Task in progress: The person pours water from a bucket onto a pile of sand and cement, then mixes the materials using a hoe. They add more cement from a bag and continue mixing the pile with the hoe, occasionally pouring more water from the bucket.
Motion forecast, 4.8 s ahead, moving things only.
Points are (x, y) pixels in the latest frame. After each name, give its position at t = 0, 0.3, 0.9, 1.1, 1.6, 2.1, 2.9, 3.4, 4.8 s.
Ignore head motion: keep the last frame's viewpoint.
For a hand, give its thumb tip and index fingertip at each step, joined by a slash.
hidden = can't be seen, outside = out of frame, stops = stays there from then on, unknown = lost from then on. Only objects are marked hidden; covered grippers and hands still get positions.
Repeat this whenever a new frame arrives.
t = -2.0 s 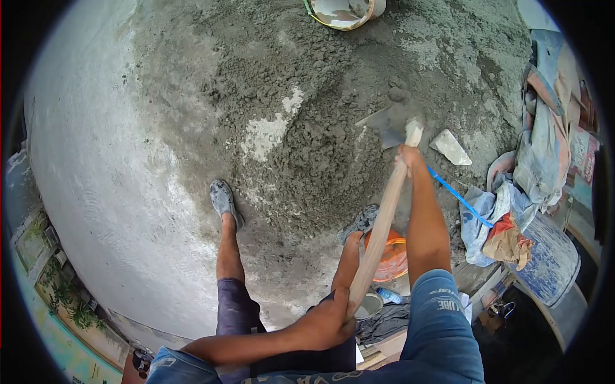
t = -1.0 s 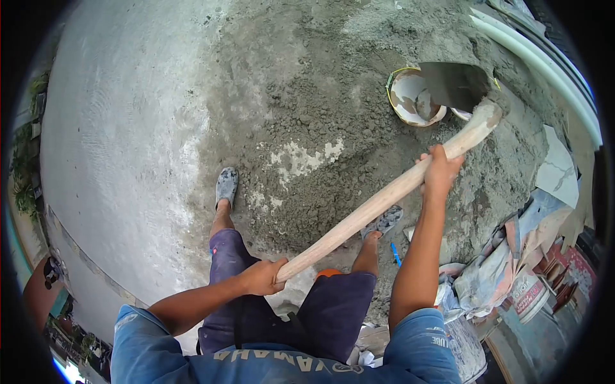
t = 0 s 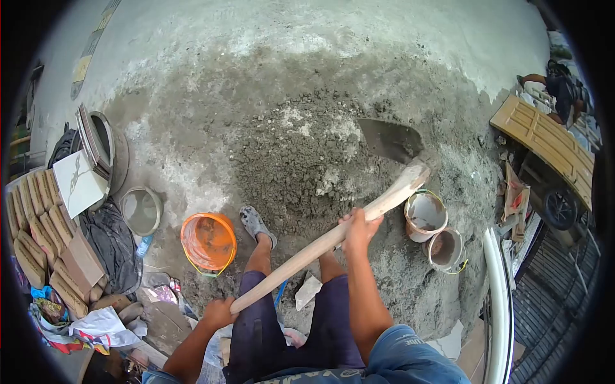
wooden-handled hoe: (351, 227) (371, 162) (342, 157) (322, 200) (377, 151) (364, 207) (344, 209) (330, 226) (321, 254)
left hand: (241, 313)/(235, 301) (334, 281)/(323, 268) (342, 284)/(329, 278) (353, 296)/(340, 293) (361, 257)/(351, 248) (354, 329)/(340, 323) (365, 304)/(355, 298) (319, 340)/(312, 334) (345, 365)/(341, 355)
right hand: (358, 205)/(376, 201) (377, 120)/(378, 122) (334, 114)/(341, 109) (309, 158)/(316, 152) (378, 106)/(382, 107) (359, 177)/(366, 169) (334, 171)/(343, 165) (318, 212)/(333, 188) (309, 253)/(317, 234)

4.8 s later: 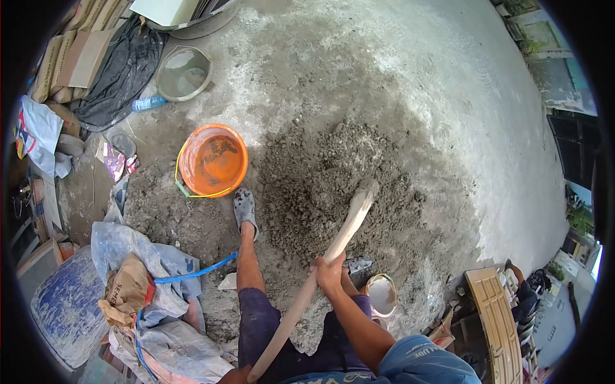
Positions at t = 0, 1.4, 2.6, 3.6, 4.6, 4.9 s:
wooden-handled hoe: (325, 264) (337, 278) (390, 248) (361, 245) (346, 233) (395, 177)
left hand: (259, 377)/(256, 364) (222, 363)/(219, 355) (261, 304)/(266, 294) (229, 290)/(232, 280) (236, 299)/(238, 287) (350, 259)/(344, 245)
right hand: (320, 255)/(338, 245) (339, 267)/(364, 262) (407, 229)/(427, 228) (364, 236)/(385, 235) (361, 217)/(381, 214) (399, 156)/(409, 153)

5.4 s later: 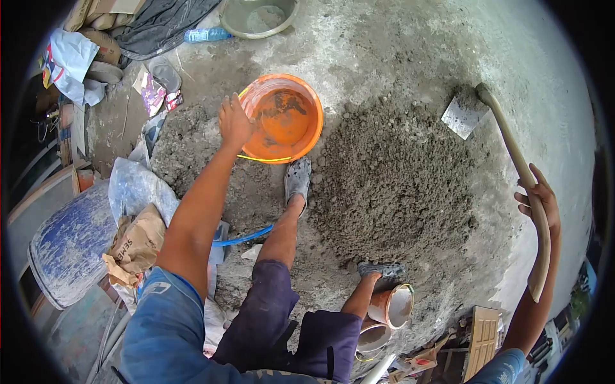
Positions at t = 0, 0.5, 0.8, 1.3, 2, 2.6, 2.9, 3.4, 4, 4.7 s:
wooden-handled hoe: (519, 163) (520, 95) stops
bright orange bucket with yellow handle: (279, 118) (293, 137) (317, 187) (370, 251) hidden hidden hidden hidden (36, 286) (41, 282)
left hand: (255, 118)/(240, 99) (270, 142)/(273, 132) (307, 213)/(305, 203) (354, 306)/(354, 312) unknown
right hand: (534, 185)/(532, 165) (587, 186)/(578, 173) (467, 319)/(466, 307) (409, 374)/(408, 369) (442, 383)/(443, 377) outside unknown

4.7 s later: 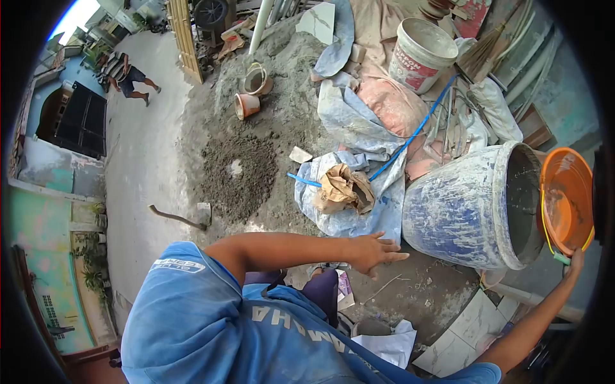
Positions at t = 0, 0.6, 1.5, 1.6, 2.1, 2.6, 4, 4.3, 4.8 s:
bright orange bucket with yellow handle: (567, 202) (375, 79) (154, 100) (154, 79) (319, 51) (561, 215) hidden hidden hidden
left hand: (371, 276)/(402, 252) (220, 244)/(216, 227) (198, 277)/(195, 278) (192, 269)/(190, 270) (188, 251)/(185, 249) (198, 225)/(194, 217) (162, 210)/(160, 216) (162, 205)/(160, 213) (220, 157)/(215, 169)
right hand: (575, 246)/(576, 243) (436, 123)/(440, 106) (162, 89)/(157, 76) (163, 70)/(165, 60) (343, 95)/(354, 86) (548, 258)/(573, 258) (266, 141)/(274, 136) (262, 87)/(275, 86) (232, 97)/(243, 94)

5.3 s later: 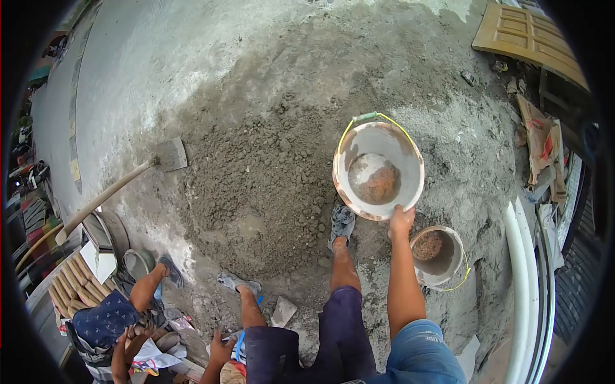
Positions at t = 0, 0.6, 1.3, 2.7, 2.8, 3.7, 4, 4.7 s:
wooden-handled hoe: (117, 185) (117, 185) (117, 185) (198, 270) (205, 280) (202, 232) (219, 270) (188, 235)
small cement-stained orange bucket: (379, 171) (264, 79) stops
small cement-stained orange bucket: (435, 255) (435, 255) (334, 171) (348, 87) stops
left hand: (234, 340)/(221, 327) (245, 321)/(234, 310) (80, 240)/(65, 229) (225, 357)/(232, 346) (235, 371)/(242, 361) (221, 302)/(220, 296) (266, 360)/(265, 352) (212, 294)/(212, 290)
right hand: (396, 204)/(403, 198) (411, 186)/(431, 181) (344, 216)/(336, 206) (193, 233)/(196, 220) (205, 248)/(209, 234) (178, 228)/(183, 224) (223, 284)/(228, 272) (168, 238)/(170, 234)

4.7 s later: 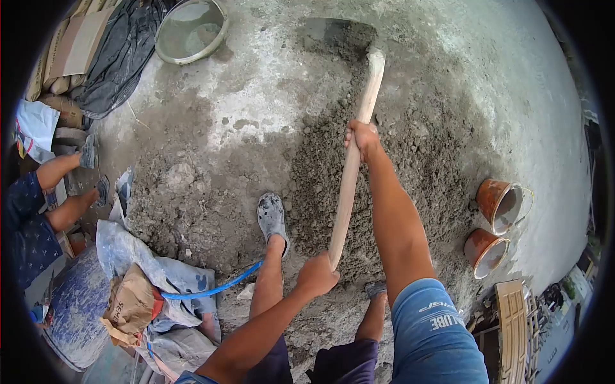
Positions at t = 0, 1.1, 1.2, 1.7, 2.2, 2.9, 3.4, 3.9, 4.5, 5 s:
wooden-handled hoe: (354, 154) (386, 66) (370, 54) (351, 178) (367, 309) (292, 56) (299, 250) (405, 327) (388, 103) (377, 199)
left hand: (334, 272)/(326, 260) (390, 163)/(387, 154) (379, 157)/(379, 149) (358, 344)/(353, 331) outside (282, 169)/(291, 160) (330, 378)/(327, 365) outside (348, 178)/(346, 167) (316, 327)/(309, 313)
right hand: (349, 123)/(353, 124) (395, 18)/(413, 18) (384, 12)/(398, 13) (356, 109)/(375, 99) (364, 286)/(400, 259) (330, 9)/(346, 9) (312, 151)/(334, 138) (395, 297)/(414, 270) (395, 75)/(399, 82) (368, 180)/(370, 181)

